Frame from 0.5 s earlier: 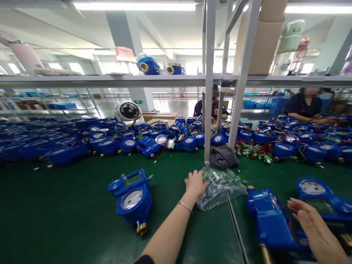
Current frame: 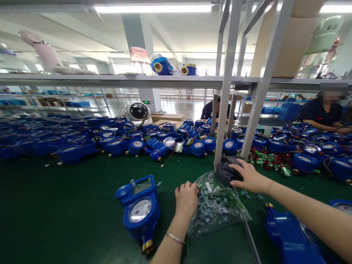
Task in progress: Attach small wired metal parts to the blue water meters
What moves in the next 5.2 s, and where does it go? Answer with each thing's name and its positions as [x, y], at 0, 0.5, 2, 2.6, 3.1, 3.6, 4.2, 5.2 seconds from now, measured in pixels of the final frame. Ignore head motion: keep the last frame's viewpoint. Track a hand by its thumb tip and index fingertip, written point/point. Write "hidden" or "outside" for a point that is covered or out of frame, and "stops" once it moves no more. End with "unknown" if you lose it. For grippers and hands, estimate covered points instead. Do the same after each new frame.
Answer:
clear plastic bag of wired seals: [215, 205] [207, 194] [201, 193] [205, 189] [192, 181] [187, 182] [192, 179] [192, 177]
dark gray cloth: [228, 172] [231, 156] [235, 161] stops
small seal with green wire: hidden hidden hidden [211, 165] [230, 161] [197, 174] [207, 164] [217, 171]
left hand: [194, 190]/[197, 187] [182, 184]/[188, 179] [176, 183]/[179, 182] [202, 205]/[199, 182] [175, 189]/[182, 174] [195, 195]/[191, 181] [192, 192]/[185, 179] [199, 227]/[193, 203]
right hand: [234, 184]/[233, 169] [221, 169]/[221, 165] [210, 171]/[214, 174] [212, 157]/[214, 162] [236, 160]/[238, 163] [202, 174]/[198, 174] [208, 164]/[211, 165] [219, 161]/[221, 164]

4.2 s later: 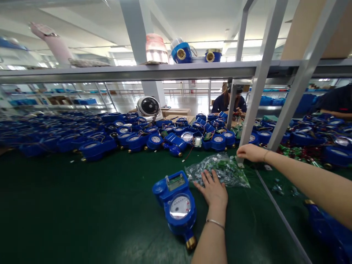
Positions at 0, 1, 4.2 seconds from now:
blue water meter: [331, 233] [331, 233] [348, 223]
small seal with green wire: [237, 155] [262, 162] hidden
left hand: [222, 183]/[213, 170] [250, 219]/[237, 195] outside/[343, 214]
right hand: [239, 155]/[240, 156] [265, 151]/[265, 154] unknown

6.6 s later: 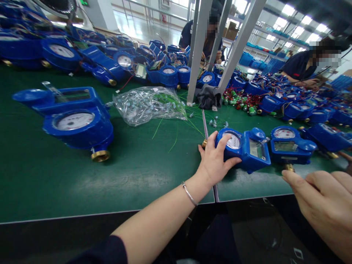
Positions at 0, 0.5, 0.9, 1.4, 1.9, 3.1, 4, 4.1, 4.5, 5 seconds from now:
blue water meter: [244, 149] [244, 149] [243, 150] [244, 143] [245, 143] [244, 143] [243, 143] [242, 142] [235, 129] [240, 136]
small seal with green wire: [283, 172] [281, 171] [274, 171] [285, 162] [288, 157] [284, 152] [273, 148] [272, 147] [265, 132] [255, 144]
left hand: [239, 160]/[229, 137] [239, 160]/[230, 137] [239, 160]/[229, 136] [234, 158]/[240, 143] [233, 156]/[240, 141] [233, 156]/[240, 141] [234, 155]/[240, 139] [234, 154]/[241, 139] [238, 144]/[240, 137] [249, 153]/[247, 164]
right hand: [296, 184]/[293, 178] [292, 185]/[288, 176] [291, 188]/[283, 180] [297, 174]/[286, 168] [299, 171]/[293, 164] [303, 161]/[289, 158] [288, 155]/[279, 155] [284, 154]/[278, 154] [270, 133]/[267, 139] [270, 145]/[260, 137]

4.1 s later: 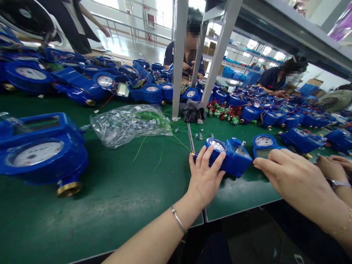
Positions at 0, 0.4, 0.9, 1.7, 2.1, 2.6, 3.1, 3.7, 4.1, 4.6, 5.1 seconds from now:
blue water meter: [228, 157] [227, 142] [231, 148] stops
small seal with green wire: [254, 161] [247, 146] [240, 158] [267, 182] [267, 179] [257, 181] [255, 181] [255, 181] [255, 181] [254, 181] [250, 181]
left hand: [221, 171]/[225, 155] [224, 160]/[226, 152] [235, 167]/[235, 179] [269, 193]/[263, 194] [261, 188]/[259, 186] [252, 185]/[249, 189] [250, 185]/[248, 189] [249, 185]/[246, 190] [254, 183]/[249, 187] [257, 183]/[246, 171] [255, 179]/[251, 171]
right hand: [264, 168]/[259, 168] [251, 147]/[249, 152] [253, 158]/[244, 151] [268, 182]/[263, 176] [272, 183]/[267, 177] [260, 188]/[262, 180] [257, 189]/[260, 180] [256, 188]/[259, 177] [256, 189]/[260, 176] [258, 187]/[260, 173] [251, 188]/[255, 173]

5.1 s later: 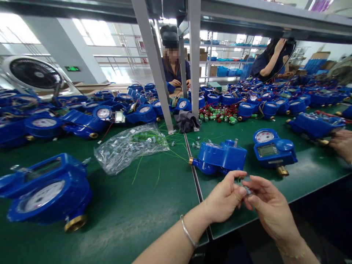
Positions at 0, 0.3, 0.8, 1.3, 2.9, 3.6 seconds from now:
small seal with green wire: [247, 191] [247, 191] [243, 186] [242, 188] [241, 175] [244, 180]
left hand: [249, 190]/[248, 179] [249, 191]/[245, 193] [244, 185]/[247, 186] [242, 186]/[246, 187] [242, 171]/[236, 185] [244, 180]/[239, 192]
right hand: [251, 198]/[253, 180] [248, 199]/[255, 183] [247, 195]/[243, 189] [244, 195]/[242, 195] [249, 184]/[241, 185] [243, 185]/[241, 195]

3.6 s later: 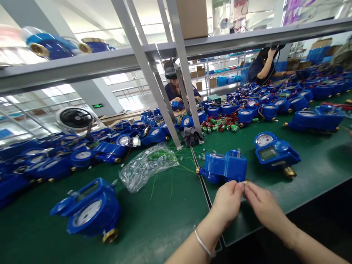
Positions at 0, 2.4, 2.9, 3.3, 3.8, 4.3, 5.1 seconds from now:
blue water meter: [224, 166] [224, 166] [224, 166] [224, 166] [224, 166] [224, 166] [201, 191]
small seal with green wire: [244, 184] hidden hidden hidden [242, 191] hidden hidden

